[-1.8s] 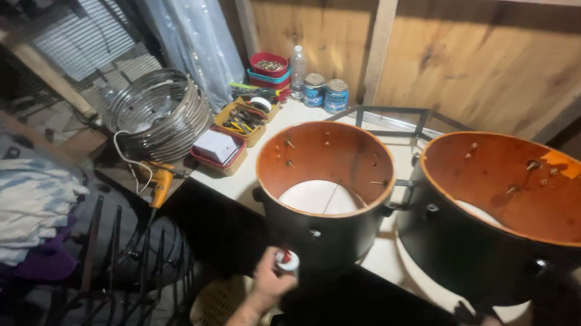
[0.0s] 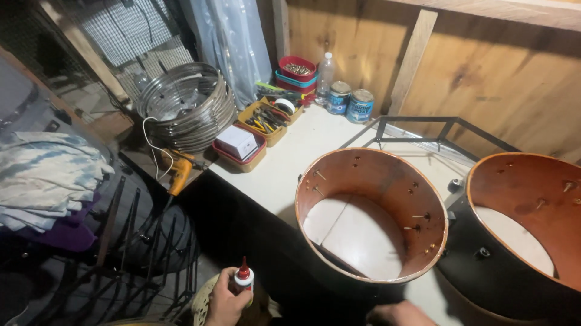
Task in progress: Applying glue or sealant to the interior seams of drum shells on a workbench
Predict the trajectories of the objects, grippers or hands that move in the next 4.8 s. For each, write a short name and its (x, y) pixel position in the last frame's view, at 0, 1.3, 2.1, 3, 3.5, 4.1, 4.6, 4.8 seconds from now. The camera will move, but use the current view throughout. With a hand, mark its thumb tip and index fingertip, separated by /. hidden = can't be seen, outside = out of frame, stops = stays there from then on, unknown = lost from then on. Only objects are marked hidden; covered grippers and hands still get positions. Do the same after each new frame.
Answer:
small glue bottle with red nozzle: (242, 280) (273, 218) (277, 217) (284, 213) (279, 212) (272, 211) (294, 234) (299, 235)
black drum shell with orange interior: (370, 226) (392, 219) (385, 222) (384, 223) (385, 222) (411, 244) (438, 271) (437, 271)
black drum shell with orange interior: (522, 235) (525, 203) (512, 197) (516, 200) (517, 201) (535, 211) (565, 216) (565, 215)
angular black metal frame: (447, 125) (426, 129) (415, 133) (417, 133) (418, 133) (375, 138) (383, 143) (383, 141)
left hand: (249, 291)/(243, 276) (257, 233)/(272, 202) (261, 226)/(280, 205) (276, 212)/(288, 204) (262, 216)/(283, 201) (274, 226)/(271, 202) (293, 246)/(297, 222) (290, 244)/(302, 223)
right hand: (373, 324)/(368, 323) (359, 237)/(382, 241) (352, 242)/(374, 243) (353, 244)/(374, 246) (352, 248)/(375, 249) (408, 310)/(394, 308) outside outside

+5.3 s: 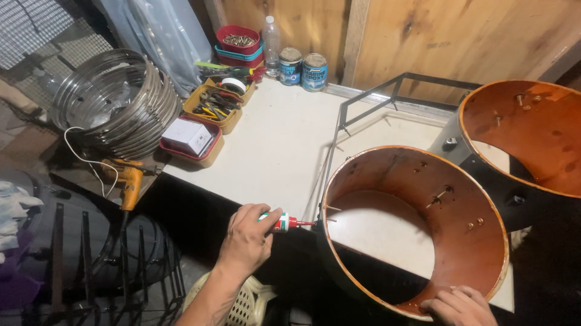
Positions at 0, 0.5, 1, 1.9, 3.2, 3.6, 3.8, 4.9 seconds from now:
small glue bottle with red nozzle: (277, 222) (279, 219) (278, 218) (326, 152) (332, 240) (327, 233) (328, 231) (335, 231)
black drum shell with orange interior: (414, 232) (414, 231) (413, 232) (408, 236) (460, 251) stops
black drum shell with orange interior: (517, 154) (519, 152) (519, 153) (538, 152) (430, 110) (438, 110) stops
angular black metal frame: (343, 109) (344, 109) (344, 110) (343, 118) (300, 158) stops
left hand: (265, 236)/(280, 213) (265, 230)/(282, 210) (262, 229)/(280, 210) (327, 164)/(325, 154) (334, 256)/(333, 228) (319, 249)/(330, 221) (318, 247)/(331, 220) (328, 236)/(339, 221)
right hand: (428, 312)/(425, 308) (428, 304)/(425, 310) (427, 308)/(425, 309) (450, 307)/(494, 285) (535, 252)/(558, 218) (537, 255)/(545, 235) (536, 253)/(542, 236) (534, 255)/(538, 236)

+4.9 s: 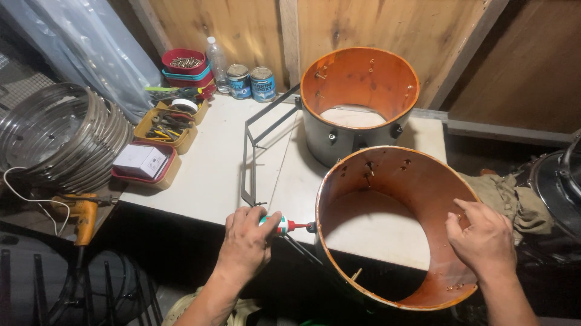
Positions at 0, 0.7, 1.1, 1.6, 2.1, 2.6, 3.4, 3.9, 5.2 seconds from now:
small glue bottle with red nozzle: (276, 225) (270, 222) (270, 220) (282, 238) (325, 281) (313, 192) (322, 183) (323, 182) (274, 196)
black drum shell with orange interior: (398, 227) (397, 227) (405, 227) (422, 217) (436, 217) stops
black drum shell with orange interior: (359, 103) (358, 104) (357, 102) (340, 104) (308, 127) stops
angular black metal frame: (248, 163) (247, 164) (248, 164) (250, 185) (235, 213) stops
left hand: (270, 232)/(279, 216) (263, 238)/(269, 211) (273, 231)/(270, 213) (288, 251)/(284, 231) (326, 293)/(330, 282) (308, 206)/(311, 179) (305, 198)/(321, 175) (304, 197)/(322, 175) (283, 204)/(269, 185)
right hand: (454, 218)/(456, 202) (467, 211)/(465, 202) (409, 293)/(414, 276) (460, 256)/(457, 242) (477, 222)/(489, 209) (469, 228)/(486, 214) (471, 228)/(486, 214) (472, 229)/(487, 214) (480, 223)/(497, 214)

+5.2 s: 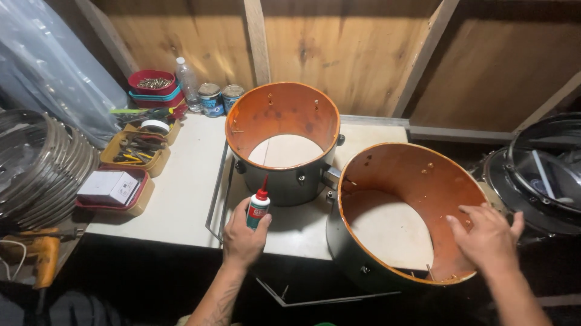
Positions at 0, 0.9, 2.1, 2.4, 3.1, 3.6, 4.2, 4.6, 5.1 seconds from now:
small glue bottle with red nozzle: (258, 211) (254, 217) (254, 218) (263, 216) (315, 245) (313, 235) (288, 208) (286, 208) (292, 211)
black drum shell with orange interior: (409, 217) (411, 219) (412, 220) (409, 205) (396, 173) (398, 168) stops
black drum shell with orange interior: (282, 140) (278, 138) (279, 138) (275, 143) (251, 158) stops
angular black metal frame: (214, 233) (211, 236) (212, 236) (219, 241) (256, 281) (255, 273) stops
left hand: (267, 218)/(252, 200) (264, 224)/(248, 205) (264, 224)/(249, 207) (273, 222)/(258, 211) (328, 255)/(309, 239) (321, 237)/(307, 222) (297, 214)/(282, 200) (293, 215)/(279, 198) (300, 221)/(284, 199)
right hand: (449, 219)/(462, 210) (298, 289)/(305, 273) (301, 314)/(327, 315) (325, 296)/(351, 296) (378, 247)/(379, 244) (343, 269)/(347, 261) (342, 271)/(348, 263) (340, 271)/(346, 256) (359, 264)/(356, 251)

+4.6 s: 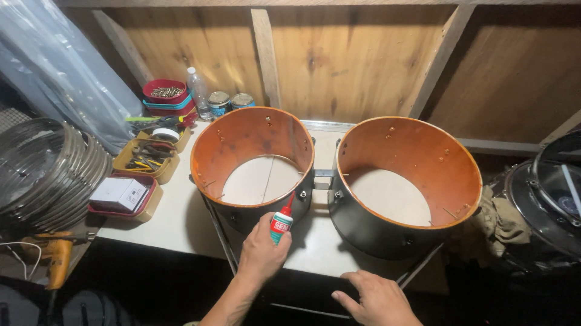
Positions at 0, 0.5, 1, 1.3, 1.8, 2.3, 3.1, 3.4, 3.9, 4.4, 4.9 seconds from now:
small glue bottle with red nozzle: (281, 225) (287, 228) (286, 218) (287, 215) (288, 209) (289, 208) (255, 227) (207, 251) (201, 245) stops
left hand: (287, 234)/(274, 215) (295, 240)/(279, 216) (289, 230)/(279, 210) (291, 230)/(282, 208) (289, 225)/(285, 203) (290, 224)/(285, 203) (266, 230)/(246, 219) (217, 256)/(198, 241) (204, 259)/(195, 235) (202, 258)/(195, 237) (199, 257)/(196, 233)
right hand: (335, 294)/(343, 277) (356, 288)/(353, 273) (359, 301)/(354, 280) (361, 303)/(352, 281) (360, 303)/(351, 281) (360, 303)/(351, 281) (359, 301)/(352, 279) (358, 300)/(350, 278) (343, 302)/(339, 281) (340, 294)/(342, 275) (342, 294)/(343, 273)

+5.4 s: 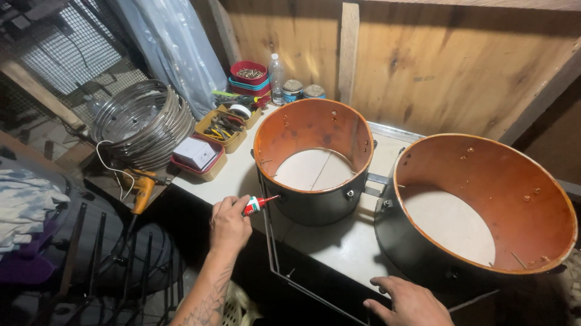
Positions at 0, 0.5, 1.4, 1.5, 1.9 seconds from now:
small glue bottle with red nozzle: (251, 206) (250, 201) (256, 233) (258, 233) (245, 243)
black drum shell with orange interior: (478, 213) (478, 213) (478, 213) (478, 213) (488, 197)
black drum shell with orange interior: (313, 160) (313, 160) (313, 160) (313, 160) (326, 172)
angular black metal frame: (275, 271) (275, 271) (276, 273) (276, 272) (328, 299)
left hand: (244, 218)/(248, 197) (242, 214)/(251, 194) (260, 233)/(258, 221) (262, 234)/(260, 221) (249, 251)/(249, 232)
right hand: (367, 303)/(373, 282) (367, 304)/(373, 283) (379, 321)/(379, 325) (363, 323)/outside (470, 306)/(468, 305)

